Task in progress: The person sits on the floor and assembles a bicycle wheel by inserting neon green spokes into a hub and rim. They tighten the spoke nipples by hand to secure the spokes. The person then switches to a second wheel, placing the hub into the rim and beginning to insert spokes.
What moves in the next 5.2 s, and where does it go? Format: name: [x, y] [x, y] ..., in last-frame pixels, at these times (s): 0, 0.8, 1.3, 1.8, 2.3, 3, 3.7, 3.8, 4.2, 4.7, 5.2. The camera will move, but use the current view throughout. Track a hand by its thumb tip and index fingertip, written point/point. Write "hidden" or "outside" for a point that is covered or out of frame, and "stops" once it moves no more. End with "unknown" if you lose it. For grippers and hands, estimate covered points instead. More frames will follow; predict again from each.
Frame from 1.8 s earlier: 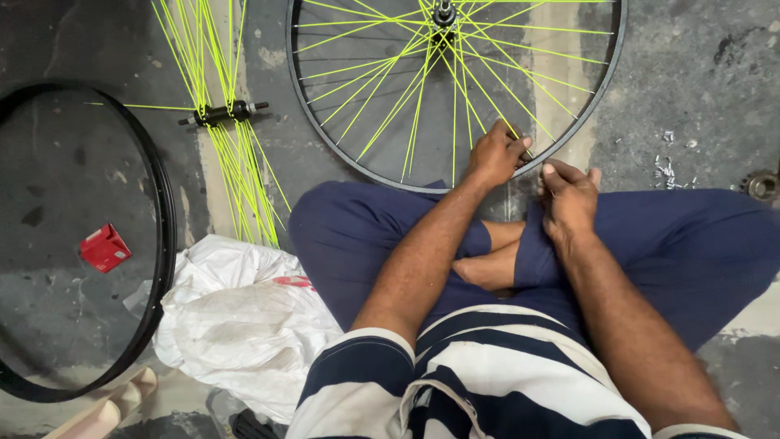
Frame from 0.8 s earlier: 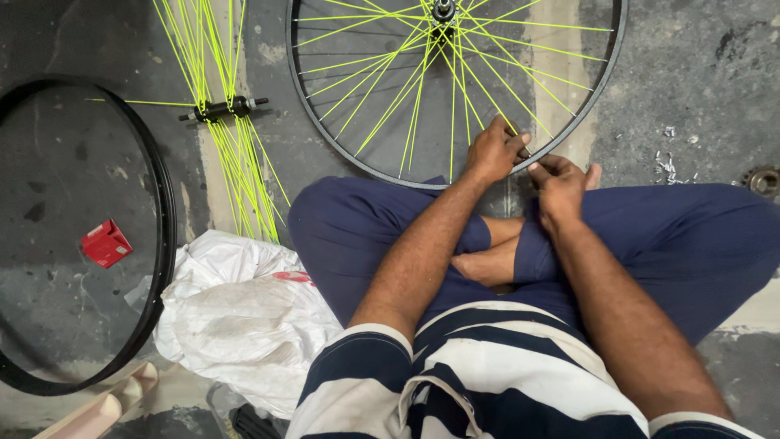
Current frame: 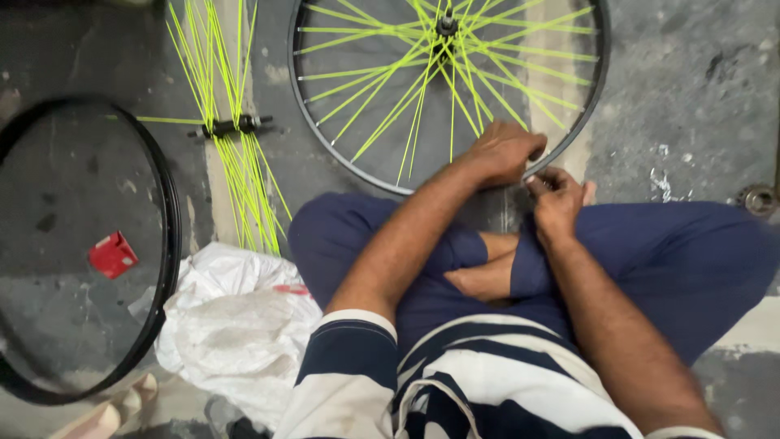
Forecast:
left hand: [528, 167]/[534, 152] [525, 172]/[539, 161] [522, 172]/[539, 161] [523, 170]/[540, 161] [525, 170]/[541, 161] [528, 169]/[538, 160] [478, 172]/[470, 168] [483, 183]/[480, 173] [509, 166]/[502, 154] stops
right hand: [528, 180]/[535, 172] [523, 189]/[532, 182] [534, 195]/[534, 182] [536, 185]/[531, 184] [534, 185]/[532, 181] [535, 183]/[533, 180] [534, 177]/[535, 175] [532, 178]/[532, 182] [518, 185]/[521, 182] [520, 183]/[524, 175] [517, 180]/[522, 173]

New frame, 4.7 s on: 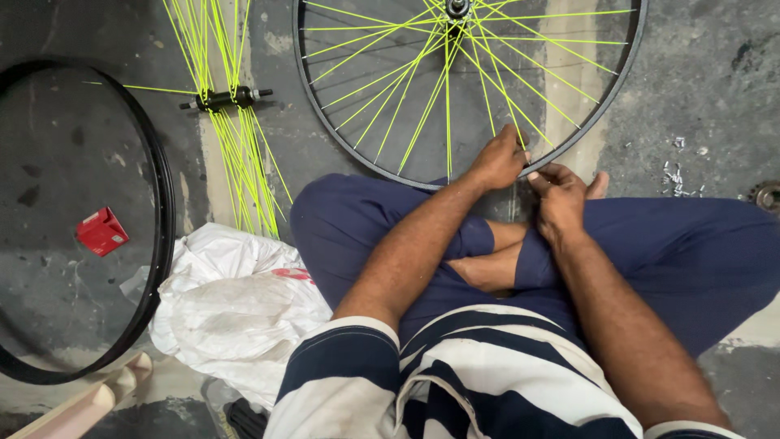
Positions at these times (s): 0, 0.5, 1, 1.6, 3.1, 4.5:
left hand: [527, 153]/[520, 138] [526, 154]/[520, 138] [525, 154]/[519, 139] [527, 157]/[520, 140] [535, 179]/[543, 157] [536, 164]/[550, 156]
right hand: [532, 175]/[536, 167] [529, 172]/[534, 164] [527, 175]/[532, 170] [528, 172]/[536, 169] [538, 185]/[547, 181] [529, 186]/[544, 176]

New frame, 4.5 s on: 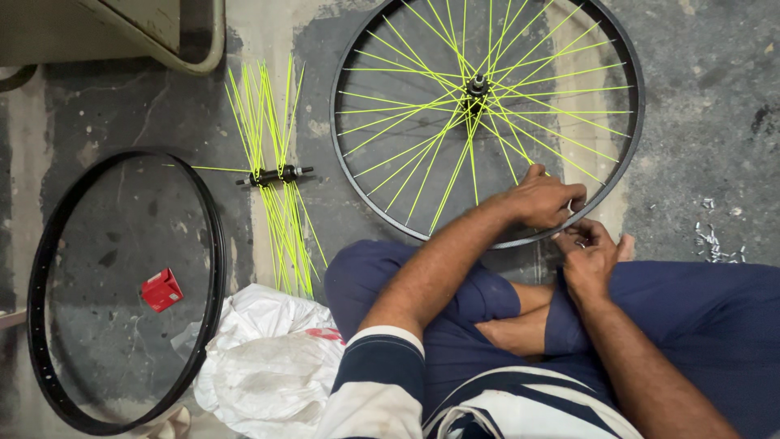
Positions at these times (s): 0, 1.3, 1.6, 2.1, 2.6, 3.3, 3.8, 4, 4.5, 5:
bicycle wheel with neon green spokes: [483, 107] [492, 109] [505, 110] [501, 112] [508, 112] [486, 111] [485, 105] stops
left hand: [561, 215]/[574, 207] [540, 155]/[542, 139] [492, 159]/[487, 153] [529, 160]/[517, 157] [517, 215]/[497, 193] [556, 202]/[540, 196] [563, 197]/[546, 192] stops
right hand: [556, 235]/[571, 225] [567, 225]/[559, 236] [561, 222]/[559, 235] [579, 212]/[564, 227] [573, 214]/[561, 228] [551, 248]/[547, 239] [580, 221]/[580, 225] [572, 229]/[574, 222] [569, 221]/[584, 217] [569, 221]/[581, 216]

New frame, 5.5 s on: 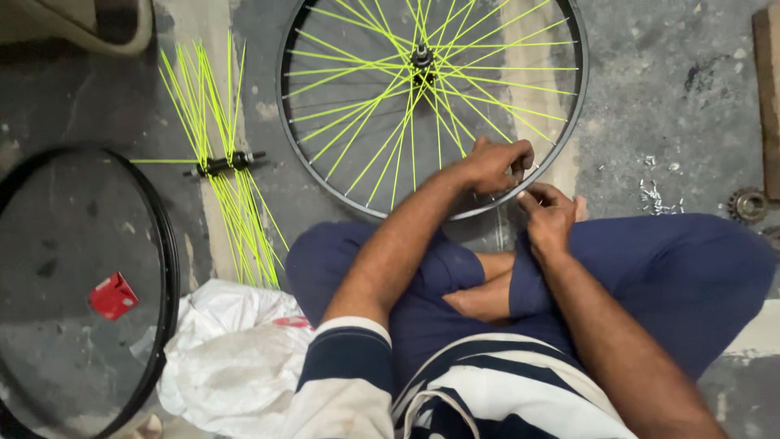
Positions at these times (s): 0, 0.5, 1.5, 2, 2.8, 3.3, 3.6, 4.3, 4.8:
bicycle wheel with neon green spokes: [429, 78] [433, 76] [435, 78] [433, 73] [434, 80] [435, 78] [436, 79] [447, 79] [437, 78]
left hand: [516, 182]/[525, 164] [520, 179]/[534, 165] [522, 179]/[534, 167] [526, 173]/[523, 173] [528, 176]/[522, 177] [528, 176]/[520, 178] [528, 176]/[520, 177] [472, 172]/[460, 160] [494, 184]/[485, 173]
right hand: [518, 195]/[524, 187] [521, 197]/[530, 187] [530, 204]/[533, 186] [530, 196]/[530, 191] [532, 191]/[530, 191] [531, 193]/[529, 190] [530, 192]/[528, 191] [531, 184]/[529, 182] [523, 188]/[525, 188]

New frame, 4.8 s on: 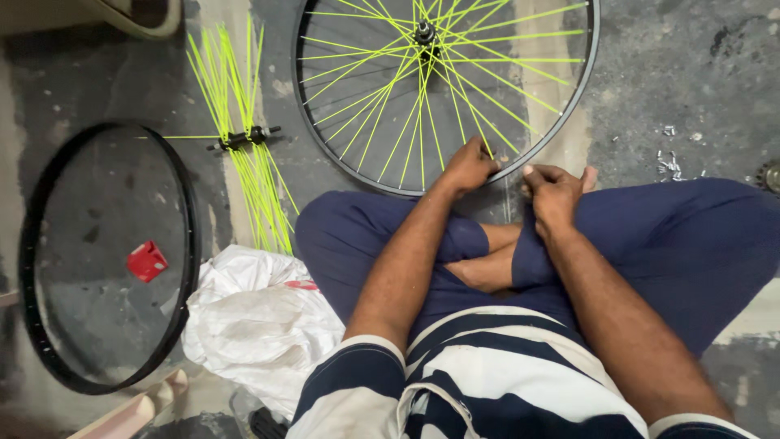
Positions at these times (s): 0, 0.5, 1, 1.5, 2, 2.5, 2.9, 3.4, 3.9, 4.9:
bicycle wheel with neon green spokes: [440, 52] [430, 46] [430, 45] [427, 43] [433, 45] [429, 44] [434, 46] [445, 58] [468, 58] [455, 62]
left hand: [497, 164]/[488, 153] [503, 157]/[494, 146] [501, 155]/[492, 144] [499, 155]/[493, 142] [503, 158]/[489, 140] [503, 158]/[491, 139] [501, 159]/[489, 143] [500, 170]/[488, 153] [505, 172]/[490, 151] [481, 182]/[483, 177]
right hand: [526, 169]/[527, 170] [511, 173]/[524, 167] [503, 174]/[518, 168] [504, 170]/[517, 166] [499, 177]/[509, 171] [497, 178]/[506, 170] [497, 179]/[505, 171] [604, 169]/[589, 171] [732, 199]/[732, 196] [559, 138]/[565, 110]

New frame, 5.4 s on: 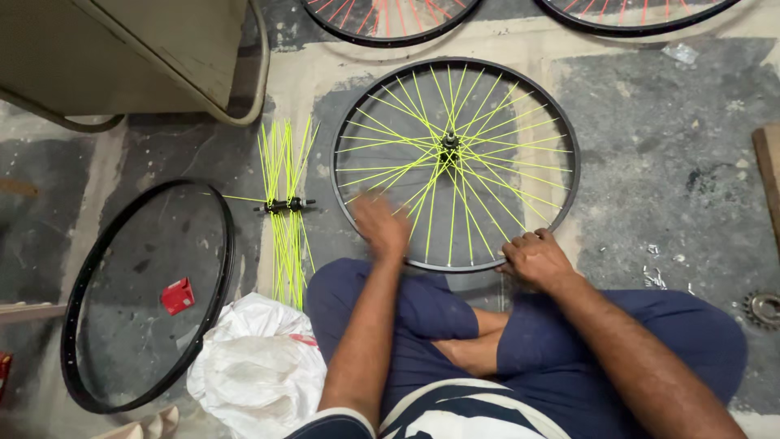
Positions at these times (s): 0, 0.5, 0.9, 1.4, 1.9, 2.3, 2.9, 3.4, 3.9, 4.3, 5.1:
bicycle wheel with neon green spokes: [455, 162] [450, 116] outside stops
left hand: [404, 208]/[380, 193] [352, 158]/[343, 163] [374, 90]/[346, 77] [365, 295]/[361, 287] [277, 425]/[267, 419] outside outside [294, 435]/[282, 425] [207, 277]/[188, 281] [217, 282]/[195, 286] unknown
right hand: [499, 270]/[510, 252] [483, 260]/[488, 244] [493, 121]/[502, 99] [532, 318]/[536, 298] [717, 384]/[746, 371] [724, 385]/[748, 388] outside [597, 350]/[614, 335] [520, 274]/[531, 256] [527, 260]/[535, 241] [520, 272]/[524, 243]

